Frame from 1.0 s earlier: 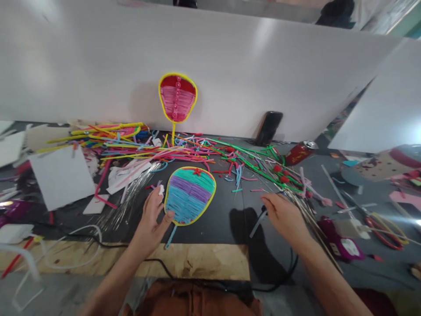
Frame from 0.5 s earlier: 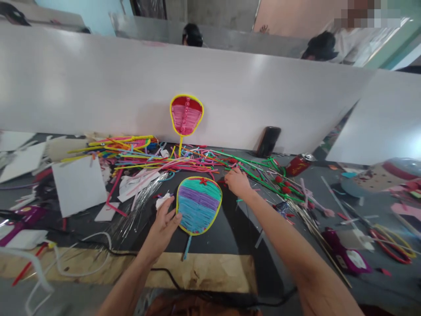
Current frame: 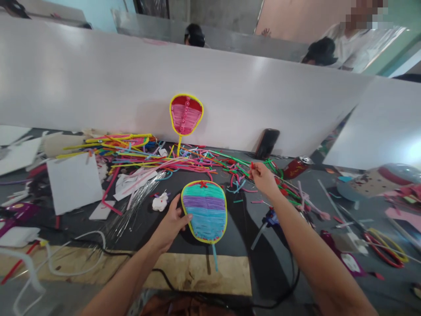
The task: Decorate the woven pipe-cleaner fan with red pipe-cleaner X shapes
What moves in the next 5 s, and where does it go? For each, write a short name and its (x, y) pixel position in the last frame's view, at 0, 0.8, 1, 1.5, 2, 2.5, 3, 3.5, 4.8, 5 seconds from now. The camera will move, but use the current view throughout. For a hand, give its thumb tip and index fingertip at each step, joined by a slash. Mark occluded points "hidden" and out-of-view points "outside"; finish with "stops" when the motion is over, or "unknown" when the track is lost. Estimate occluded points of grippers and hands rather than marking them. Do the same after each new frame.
short red pipe cleaner: (253, 167) (214, 155) (217, 153) (234, 151) (256, 149) (233, 195) (259, 220) (233, 197) (218, 190) (236, 179)
short red pipe cleaner: hidden hidden hidden (226, 156) (238, 152) (208, 194) (157, 213) (166, 217) (174, 213) (175, 211)
left hand: (194, 213)/(183, 194) (182, 203)/(183, 194) (183, 206)/(184, 195) (172, 200)/(172, 190) (173, 198)/(177, 203) (209, 202)/(209, 210) (161, 216)/(167, 219) (165, 222)/(172, 224) (175, 216)/(177, 226) (175, 216)/(177, 227)
right hand: (253, 170)/(248, 168) (211, 158)/(213, 155) (213, 157)/(215, 154) (230, 151)/(230, 150) (244, 150)/(241, 151) (218, 189)/(212, 187) (248, 214)/(246, 217) (230, 195)/(226, 196) (214, 187)/(211, 189) (231, 177)/(230, 179)

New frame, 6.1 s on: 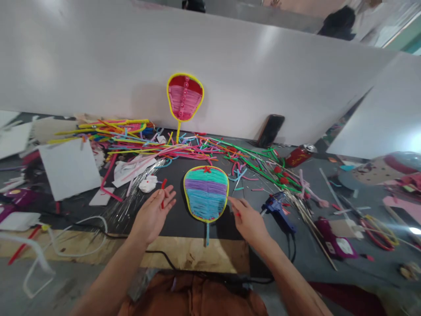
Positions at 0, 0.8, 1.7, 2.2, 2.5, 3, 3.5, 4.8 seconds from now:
blue, purple and teal woven fan: (207, 193) (208, 194) (186, 187) (209, 200) stops
short red pipe cleaner: (238, 213) (244, 219) (224, 254) (220, 174) (220, 155) (214, 154) (221, 153) (215, 165)
short red pipe cleaner: (164, 186) (196, 184) (164, 175) (209, 166) (214, 155) (208, 151) stops
left hand: (166, 190)/(167, 197) (196, 188)/(197, 194) (167, 182)/(168, 187) (206, 173)/(210, 172) (220, 163)/(219, 168) (215, 156)/(215, 161) (218, 158)/(216, 158) (218, 156)/(218, 164)
right hand: (236, 211)/(228, 202) (250, 219)/(237, 201) (211, 252)/(199, 244) (227, 181)/(219, 176) (220, 162)/(220, 165) (221, 160)/(217, 161) (219, 161)/(216, 163) (225, 162)/(216, 163)

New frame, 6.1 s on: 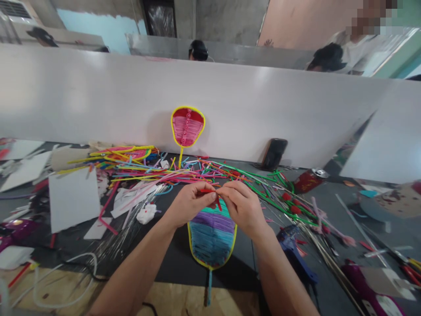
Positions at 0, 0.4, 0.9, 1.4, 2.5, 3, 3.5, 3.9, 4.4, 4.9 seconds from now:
short red pipe cleaner: (218, 202) (223, 186) (223, 187) (223, 188) (221, 195) (219, 195) (221, 198) (223, 197) (226, 194) (218, 198)
short red pipe cleaner: (207, 191) (206, 187) (206, 186) (207, 185) (217, 197) (215, 186) (215, 187) (215, 187) (219, 205) (215, 188)
left hand: (219, 196)/(218, 197) (217, 189)/(215, 191) (216, 189)/(215, 187) (216, 187)/(216, 189) (225, 203)/(220, 209) (220, 191)/(213, 202) (222, 192)/(216, 203) (224, 193)/(217, 204) (227, 199)/(222, 206) (220, 189)/(220, 197)
right hand: (224, 194)/(214, 194) (223, 190)/(221, 197) (211, 198)/(215, 206) (225, 190)/(221, 190) (224, 207)/(230, 210) (222, 198)/(219, 195) (224, 200)/(221, 199) (236, 194)/(228, 185) (231, 192)/(224, 190) (223, 194)/(216, 188)

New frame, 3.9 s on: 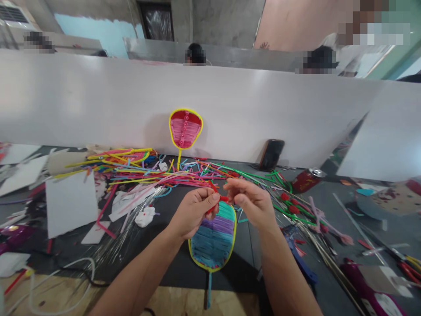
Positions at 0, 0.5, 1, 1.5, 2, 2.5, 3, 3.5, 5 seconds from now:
short red pipe cleaner: (222, 198) (224, 195) (216, 200) (223, 205) (226, 217) (224, 199) (221, 195) (219, 193) (219, 200)
short red pipe cleaner: (214, 189) (218, 207) (214, 189) (212, 213) (213, 222) (219, 203) (218, 197) (215, 194) (215, 202)
left hand: (222, 194)/(216, 205) (225, 200)/(220, 208) (219, 190)/(218, 199) (222, 201)/(218, 210) (227, 210)/(224, 218) (223, 199)/(221, 205) (221, 198)/(221, 204) (220, 197)/(218, 206) (216, 189)/(215, 194)
right hand: (234, 195)/(226, 186) (229, 194)/(223, 191) (221, 196)/(215, 189) (225, 201)/(219, 197) (229, 210)/(229, 216) (227, 201)/(225, 200) (224, 197)/(225, 200) (221, 193)/(220, 197) (217, 194)/(214, 202)

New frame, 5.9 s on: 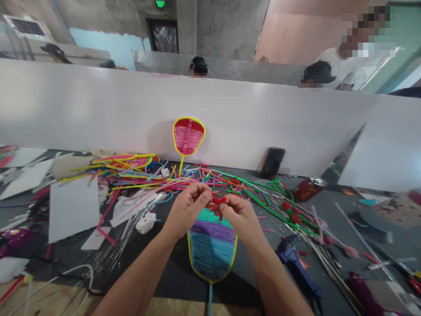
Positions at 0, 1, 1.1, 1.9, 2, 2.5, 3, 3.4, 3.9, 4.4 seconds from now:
short red pipe cleaner: (215, 205) (216, 201) (216, 201) (216, 212) (216, 210) (218, 216) (218, 217) (212, 205) (210, 196) (208, 198)
left hand: (211, 193)/(211, 193) (213, 197)/(216, 194) (215, 198)/(217, 199) (215, 201)/(216, 206) (215, 201)/(217, 202) (216, 204)/(218, 204) (218, 204)/(218, 206) (210, 196)/(210, 198) (215, 200)/(214, 200) (213, 198)/(211, 199)

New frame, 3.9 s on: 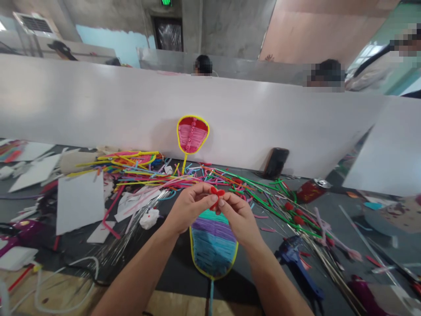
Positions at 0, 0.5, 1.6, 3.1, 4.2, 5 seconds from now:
short red pipe cleaner: (220, 196) (217, 199) (228, 199) (226, 198) (229, 210) (224, 196)
short red pipe cleaner: (214, 193) (211, 195) (221, 195) (218, 195) (221, 202) (217, 192)
left hand: (218, 198)/(217, 197) (216, 195)/(214, 197) (226, 201)/(225, 204) (222, 199)/(222, 203) (224, 206)/(221, 207) (223, 195)/(221, 200)
right hand: (219, 201)/(216, 205) (221, 199)/(215, 206) (228, 205)/(230, 210) (225, 202)/(226, 212) (228, 202)/(229, 214) (228, 205)/(222, 205)

